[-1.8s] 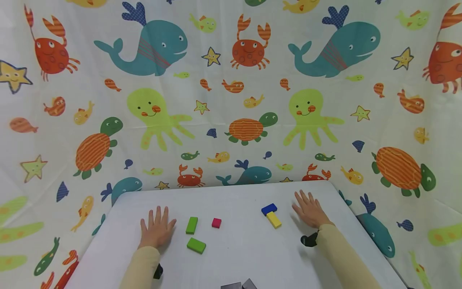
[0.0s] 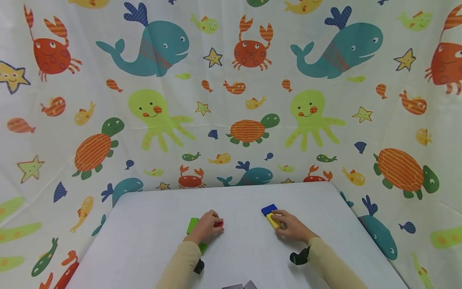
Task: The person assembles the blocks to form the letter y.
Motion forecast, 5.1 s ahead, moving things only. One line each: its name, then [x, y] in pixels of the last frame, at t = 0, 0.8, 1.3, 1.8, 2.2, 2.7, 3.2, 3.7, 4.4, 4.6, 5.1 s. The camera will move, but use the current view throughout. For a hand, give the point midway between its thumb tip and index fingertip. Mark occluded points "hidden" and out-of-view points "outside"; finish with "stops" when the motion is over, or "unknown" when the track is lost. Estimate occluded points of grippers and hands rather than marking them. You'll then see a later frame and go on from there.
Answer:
small red square block: [219, 224] [231, 225] [242, 225] [251, 228] [254, 228] [254, 228] [254, 227] stops
yellow rectangular block: [273, 221] [274, 214] [278, 215] [274, 212] [270, 216] [269, 215] [269, 214] [266, 216] stops
left hand: [219, 227] [229, 227] [240, 228] [248, 230] [250, 230] [250, 231] [250, 231] [250, 229] stops
right hand: [268, 224] [268, 216] [272, 217] [268, 214] [264, 218] [264, 216] [264, 215] [262, 217] stops

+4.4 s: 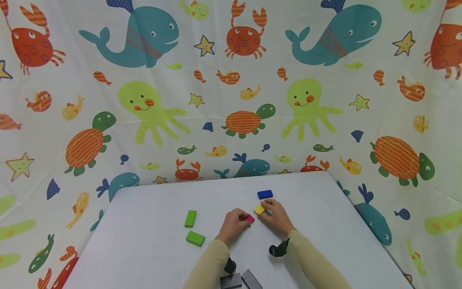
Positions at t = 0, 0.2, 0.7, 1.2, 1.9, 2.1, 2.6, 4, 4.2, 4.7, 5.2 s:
right hand: [256, 211] [256, 210] [255, 209] [255, 209] [254, 209] [253, 209] [252, 210] [252, 210] [252, 210] [261, 199] [262, 195]

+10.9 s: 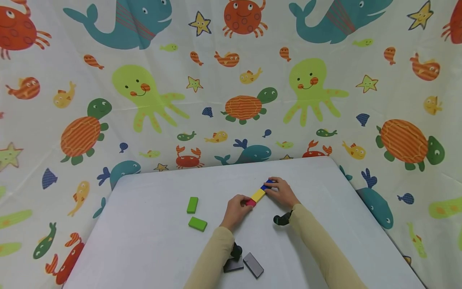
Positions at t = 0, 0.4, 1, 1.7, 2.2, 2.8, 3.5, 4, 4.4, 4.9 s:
green rectangular block: [192, 205] [192, 205] [192, 205] [192, 205] [192, 205] [192, 205] [192, 205] [196, 199] [197, 200] [202, 199]
left hand: [248, 204] [248, 204] [248, 204] [248, 203] [243, 197] [228, 191] [213, 189] [199, 196] [195, 200] [199, 199]
right hand: [261, 188] [261, 188] [261, 188] [263, 187] [255, 198] [250, 203] stops

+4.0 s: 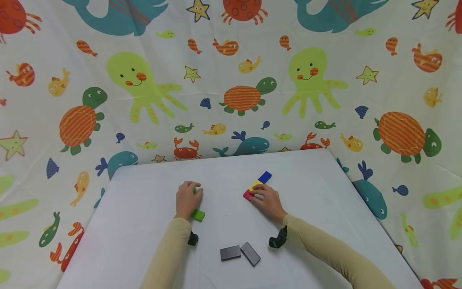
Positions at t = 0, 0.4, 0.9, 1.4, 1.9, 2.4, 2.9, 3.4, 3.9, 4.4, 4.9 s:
green rectangular block: [194, 191] [195, 192] [200, 191] [207, 194] [216, 194] [225, 192] [227, 192] [231, 191] [237, 188] stops
left hand: [197, 188] [193, 192] [198, 191] [204, 195] [213, 196] [221, 194] [224, 193] [226, 193] [233, 191] stops

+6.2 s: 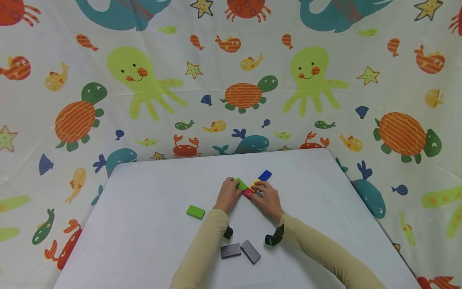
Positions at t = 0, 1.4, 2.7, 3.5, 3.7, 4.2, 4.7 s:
green rectangular block: [196, 212] hidden [222, 190] [224, 184] [224, 182] [225, 178] [226, 176]
left hand: [237, 187] [203, 209] [220, 190] [222, 186] [221, 185] [222, 182] [222, 180]

